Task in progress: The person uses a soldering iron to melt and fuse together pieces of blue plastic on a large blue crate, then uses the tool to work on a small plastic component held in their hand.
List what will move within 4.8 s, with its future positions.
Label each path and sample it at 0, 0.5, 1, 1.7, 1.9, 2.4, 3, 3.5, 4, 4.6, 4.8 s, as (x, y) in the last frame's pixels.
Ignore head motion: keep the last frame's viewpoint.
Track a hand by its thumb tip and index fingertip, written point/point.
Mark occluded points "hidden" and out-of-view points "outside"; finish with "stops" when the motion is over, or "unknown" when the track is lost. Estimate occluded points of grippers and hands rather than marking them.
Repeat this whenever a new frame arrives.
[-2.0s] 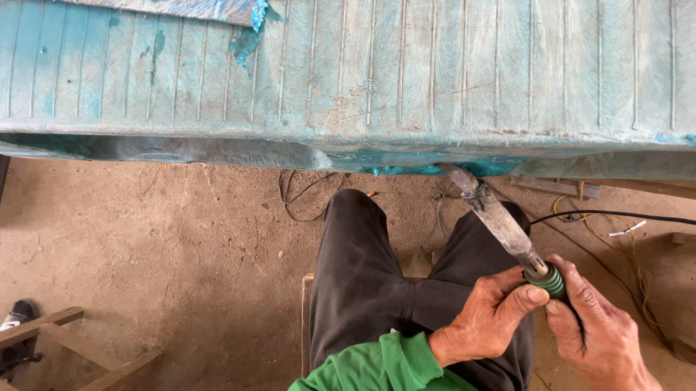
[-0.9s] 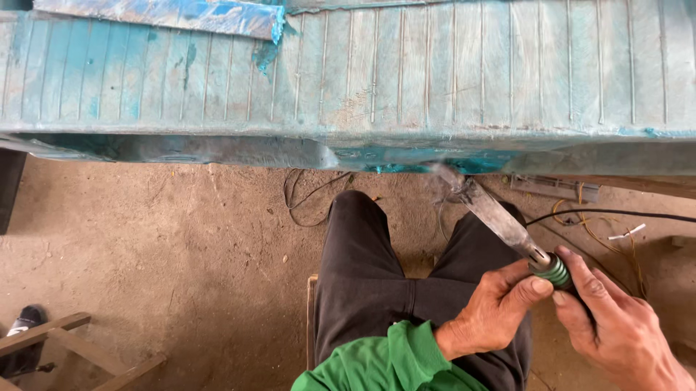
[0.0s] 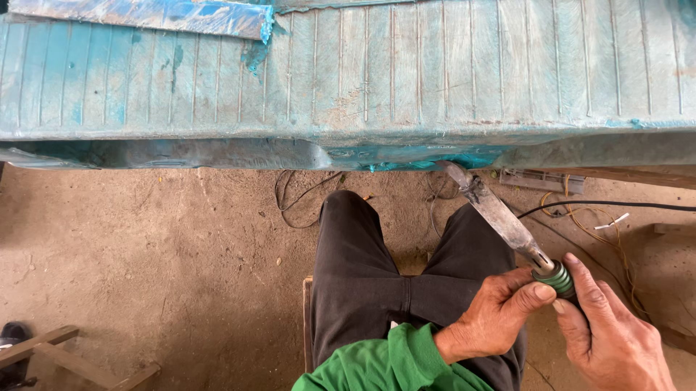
soldering iron with green and black handle: (525, 245) (530, 250) (506, 251) (484, 256) (484, 255) (478, 257) (503, 244) stops
left hand: (545, 287)/(558, 286) (548, 293)/(562, 290) (525, 294)/(533, 296) (497, 306)/(505, 307) (499, 306)/(506, 308) (493, 302)/(502, 306) (519, 284)/(529, 287) (527, 281)/(532, 279) (519, 283)/(527, 277) (520, 274)/(528, 268) (519, 277)/(527, 271)
right hand: (558, 303)/(576, 255) (556, 308)/(574, 267) (532, 309)/(534, 273) (497, 323)/(505, 284) (507, 319)/(499, 285) (496, 324)/(500, 288) (525, 295)/(524, 261) (537, 295)/(539, 253) (528, 296)/(535, 253) (531, 288)/(544, 244) (528, 291)/(542, 247)

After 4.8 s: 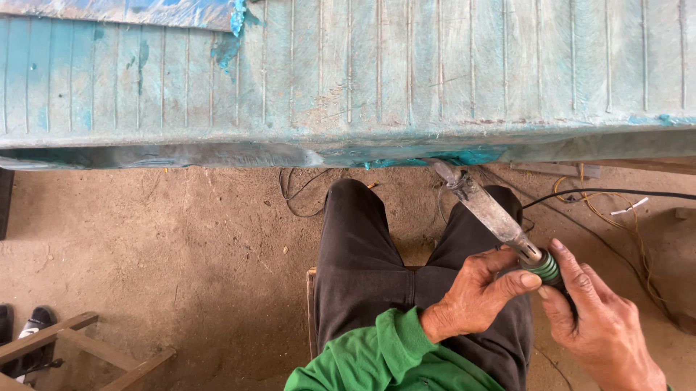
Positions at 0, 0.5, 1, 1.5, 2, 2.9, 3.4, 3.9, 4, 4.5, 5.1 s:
soldering iron with green and black handle: (515, 237) (504, 258) (499, 262) (500, 264) (513, 270) (535, 263) (564, 250) (564, 254) (565, 256) (561, 258) (555, 247)
left hand: (532, 277)/(541, 268) (519, 304)/(529, 300) (507, 314)/(518, 307) (510, 317)/(518, 312) (522, 324)/(528, 319) (556, 308)/(559, 302) (589, 295)/(588, 296) (586, 303)/(595, 294) (587, 304)/(597, 294) (587, 312)/(588, 300) (583, 296)/(581, 282)
right hand: (542, 287)/(559, 241) (518, 316)/(538, 276) (505, 327)/(530, 289) (507, 333)/(529, 295) (523, 338)/(534, 296) (558, 318)/(579, 277) (596, 299)/(617, 255) (596, 315)/(620, 266) (598, 319)/(621, 270) (590, 331)/(611, 279) (582, 312)/(608, 265)

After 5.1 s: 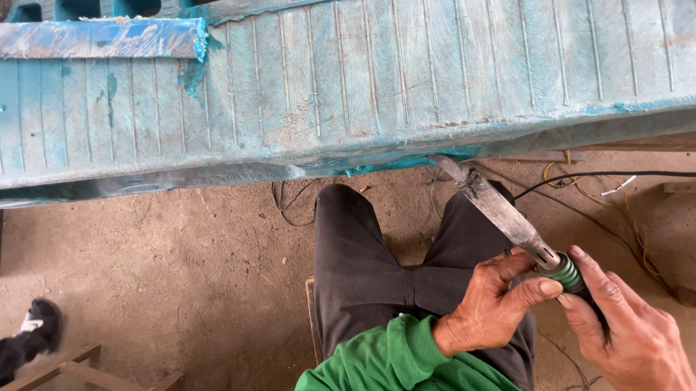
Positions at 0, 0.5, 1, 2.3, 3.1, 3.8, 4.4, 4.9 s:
soldering iron with green and black handle: (530, 238) (513, 244) (496, 243) (467, 250) (481, 248) (495, 251) (538, 226) (541, 237)
left hand: (556, 284)/(556, 271) (534, 287)/(539, 278) (512, 294)/(517, 285) (483, 302)/(486, 297) (498, 296)/(500, 288) (513, 299)/(513, 286) (560, 266)/(565, 256) (576, 284)/(567, 265)
right hand: (563, 300)/(583, 251) (544, 299)/(558, 258) (516, 302)/(531, 262) (495, 314)/(488, 280) (508, 305)/(504, 270) (521, 310)/(521, 273) (568, 274)/(584, 225) (576, 290)/(571, 241)

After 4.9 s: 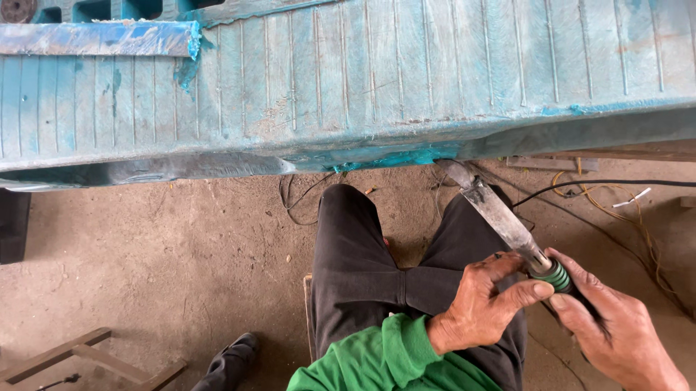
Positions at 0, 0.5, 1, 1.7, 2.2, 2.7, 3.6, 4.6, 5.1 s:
soldering iron with green and black handle: (523, 243) (511, 237) (510, 238) (437, 248) (457, 238) (434, 249) (410, 237) (435, 237) (432, 229)
left hand: (547, 290)/(543, 271) (530, 281)/(535, 262) (525, 283)/(526, 271) (439, 289)/(446, 279) (465, 280)/(472, 261) (438, 292)/(449, 277) (414, 277)/(429, 271) (446, 280)/(463, 275) (441, 271)/(460, 263)
right hand: (558, 299)/(556, 250) (545, 293)/(559, 248) (540, 295)/(559, 252) (466, 303)/(465, 269) (489, 289)/(492, 247) (466, 302)/(469, 262) (445, 291)/(447, 245) (464, 291)/(476, 240) (467, 284)/(477, 235)

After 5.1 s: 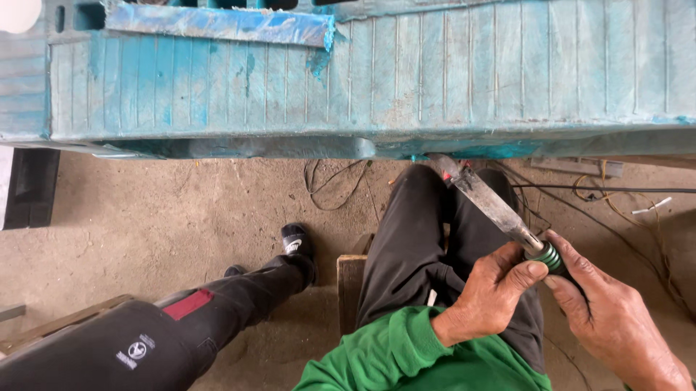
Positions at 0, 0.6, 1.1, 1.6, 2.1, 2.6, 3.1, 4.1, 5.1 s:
soldering iron with green and black handle: (515, 227) (501, 233) (519, 228) (529, 230) (526, 243) (511, 239) (530, 231) (491, 223) (502, 235)
left hand: (536, 265)/(548, 259) (519, 268)/(530, 262) (544, 261)/(551, 256) (556, 266)/(559, 262) (548, 286)/(553, 277) (535, 273)/(537, 272) (555, 267)/(548, 259) (521, 248)/(515, 247) (527, 265)/(523, 257)
right hand: (545, 280)/(556, 236) (530, 284)/(535, 238) (550, 278)/(559, 231) (565, 284)/(572, 233) (553, 297)/(561, 254) (537, 286)/(544, 246) (551, 277)/(560, 236) (512, 262)/(514, 227) (517, 281)/(525, 245)

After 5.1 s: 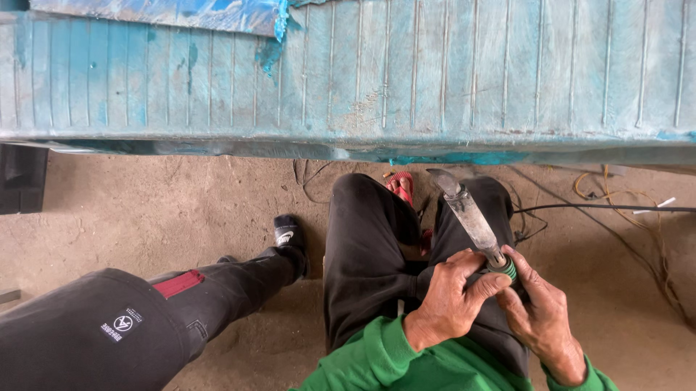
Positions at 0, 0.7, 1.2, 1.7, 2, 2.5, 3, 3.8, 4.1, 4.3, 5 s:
soldering iron with green and black handle: (485, 240) (502, 234) (508, 232) (503, 229) (504, 238) (526, 237) (505, 240) (522, 241) stops
left hand: (506, 277)/(504, 266) (521, 272)/(522, 257) (529, 273)/(528, 256) (526, 268)/(522, 255) (530, 281)/(528, 273) (549, 281)/(544, 268) (532, 284)/(530, 276) (545, 288)/(546, 270) (536, 286)/(539, 265) (534, 288)/(540, 264) (535, 288)/(543, 271)
right hand: (501, 286)/(510, 250) (517, 277)/(532, 243) (527, 276)/(540, 239) (528, 275)/(537, 235) (536, 291)/(540, 250) (547, 287)/(560, 247) (539, 295)/(544, 253) (561, 305)/(573, 251) (554, 301)/(566, 246) stops

